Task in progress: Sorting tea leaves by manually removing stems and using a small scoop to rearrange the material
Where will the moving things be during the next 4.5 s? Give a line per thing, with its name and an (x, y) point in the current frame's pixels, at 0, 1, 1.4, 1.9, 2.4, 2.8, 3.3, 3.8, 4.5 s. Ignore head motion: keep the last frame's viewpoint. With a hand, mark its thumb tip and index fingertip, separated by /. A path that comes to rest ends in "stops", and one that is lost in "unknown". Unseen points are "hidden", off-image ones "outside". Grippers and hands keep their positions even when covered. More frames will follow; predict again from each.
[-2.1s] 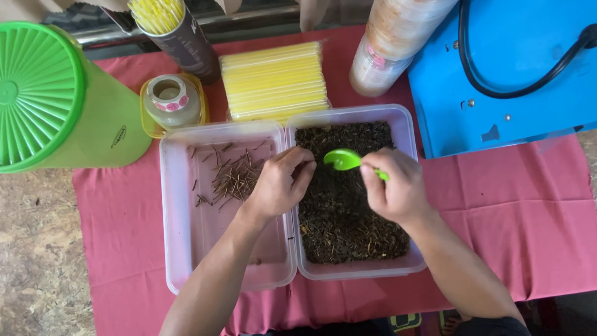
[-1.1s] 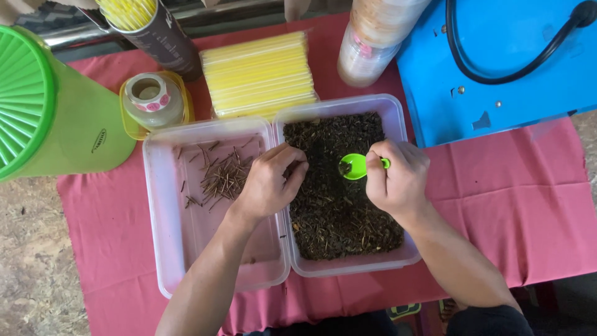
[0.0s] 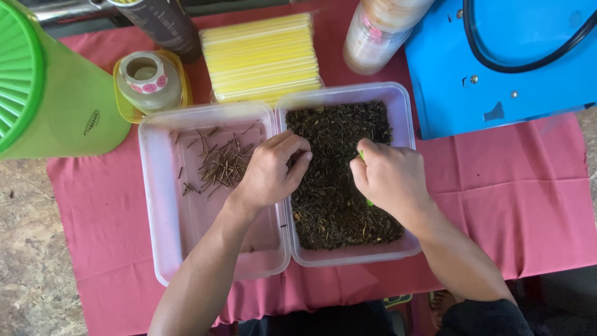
small green plastic scoop: (362, 159) (347, 143) (353, 140) (342, 151) (343, 147) (353, 141) (351, 146) (344, 174) (313, 216)
left hand: (307, 153)/(309, 151) (311, 157)/(312, 153) (309, 155)/(309, 151) (307, 162)/(309, 154) (309, 161)/(313, 156) (303, 148)/(304, 152) (303, 144)/(298, 158) (293, 138)/(296, 138) (296, 138)/(299, 138)
right hand: (369, 156)/(368, 164) (365, 143)/(359, 145) (372, 136)/(368, 141) (361, 141)/(355, 148) (364, 134)/(360, 144) (374, 140)/(369, 143) (363, 138)/(364, 141) (354, 176)/(350, 177) (318, 239)/(315, 233)

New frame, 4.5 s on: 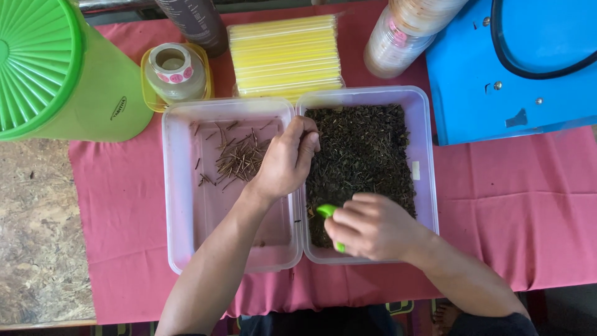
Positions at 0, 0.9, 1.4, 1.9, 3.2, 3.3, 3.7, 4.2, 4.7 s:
small green plastic scoop: (328, 213) (327, 171) (360, 157) (347, 194) (362, 148) (360, 148) (372, 141) (366, 119) (363, 130)
left hand: (315, 135)/(317, 136) (299, 125)/(308, 130) (312, 131)/(314, 133) (315, 132)/(316, 131) (322, 134)/(320, 146) (325, 135)/(321, 141) (308, 130)/(314, 134) (306, 124)/(313, 132) (309, 128)/(314, 134)
right hand: (333, 236)/(329, 229) (334, 181)/(327, 179) (372, 143)/(373, 158) (353, 175)/(356, 187) (369, 144)/(368, 153) (360, 147)/(360, 157) (380, 136)/(378, 141) (379, 125)/(371, 117) (379, 138)/(364, 132)

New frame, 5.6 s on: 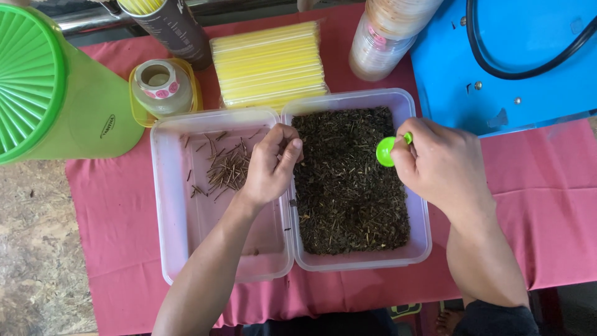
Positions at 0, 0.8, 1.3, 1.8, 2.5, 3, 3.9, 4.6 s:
small green plastic scoop: (390, 149) (375, 158) (367, 144) (351, 147) (348, 151) (349, 152) stops
left hand: (297, 138)/(301, 147) (298, 139)/(300, 148) (305, 144)/(303, 149) (316, 149)/(312, 152) (324, 159)/(311, 162) (316, 153)/(310, 167) (324, 164)/(313, 155) (320, 156)/(312, 161)
right hand: (404, 137)/(405, 149) (385, 137)/(391, 151) (388, 130)/(380, 138) (372, 134)/(364, 138) (367, 137)/(360, 141) (367, 140)/(358, 146) (360, 142)/(353, 151) (363, 144)/(357, 152)

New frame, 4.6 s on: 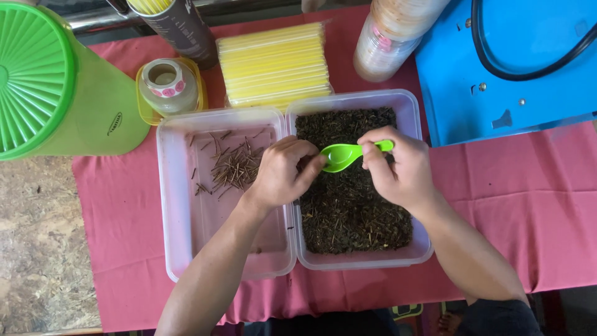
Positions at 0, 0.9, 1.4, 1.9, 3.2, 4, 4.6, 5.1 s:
small green plastic scoop: (351, 154) (355, 158) (348, 152) (352, 152) (375, 144) (383, 134) (375, 150) (371, 155)
left hand: (324, 154)/(316, 159) (313, 182)/(307, 176) (312, 169)/(310, 156) (314, 166)/(315, 159) (321, 156)/(315, 154) (313, 148)/(315, 145) (316, 151)/(317, 147) (317, 153)/(320, 150)
right hand: (367, 143)/(361, 150) (370, 141)/(367, 153) (363, 138)/(358, 150) (368, 136)/(363, 146) (370, 147)/(378, 156) (395, 124)/(390, 131) (390, 142)/(384, 148) (373, 155)/(362, 155)

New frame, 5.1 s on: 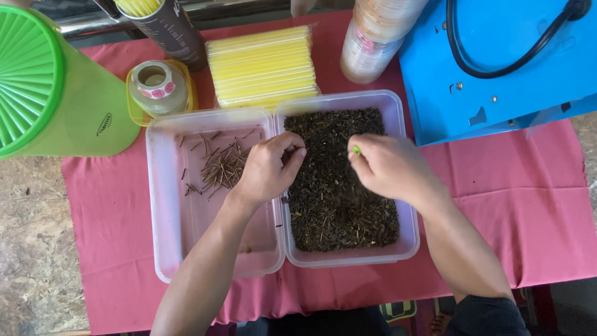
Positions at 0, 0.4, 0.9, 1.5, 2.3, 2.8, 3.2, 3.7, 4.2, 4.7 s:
small green plastic scoop: (356, 151) (356, 144) (350, 168) (364, 127) (347, 135) (354, 127) (341, 123) (339, 136) (345, 137) (337, 151)
right hand: (358, 151)/(347, 152) (363, 135)/(362, 143) (351, 151)/(359, 162) (374, 120)/(369, 126) (358, 125)/(354, 131) (366, 117)/(363, 125) (350, 119)/(346, 122) (348, 129)/(345, 134) (360, 124)/(355, 126) (348, 135)/(345, 141)

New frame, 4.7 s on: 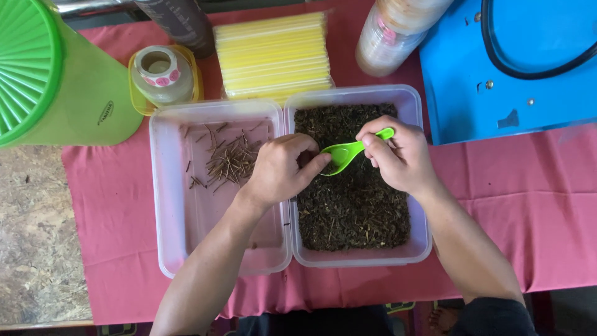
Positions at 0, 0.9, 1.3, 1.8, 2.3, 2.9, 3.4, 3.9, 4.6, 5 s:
small green plastic scoop: (352, 151) (358, 143) (358, 144) (361, 142) (359, 145) (358, 141) (370, 131) (384, 169) (365, 165) (363, 146)
left hand: (325, 154)/(317, 154) (315, 142)/(320, 140) (315, 150)/(318, 146) (310, 144)/(316, 148) (318, 147)/(318, 152) (334, 168)/(331, 158) (326, 156)/(328, 154) (318, 151)/(322, 155) (320, 154)/(318, 156) (324, 149)/(320, 160)
right hand: (365, 135)/(361, 141) (373, 136)/(367, 139) (378, 131)/(372, 139) (383, 129)/(377, 133) (377, 131)/(372, 135) (378, 127)/(372, 131) (383, 141)/(377, 138) (401, 140)/(400, 154) (381, 140)/(371, 153) (384, 129)/(376, 137)

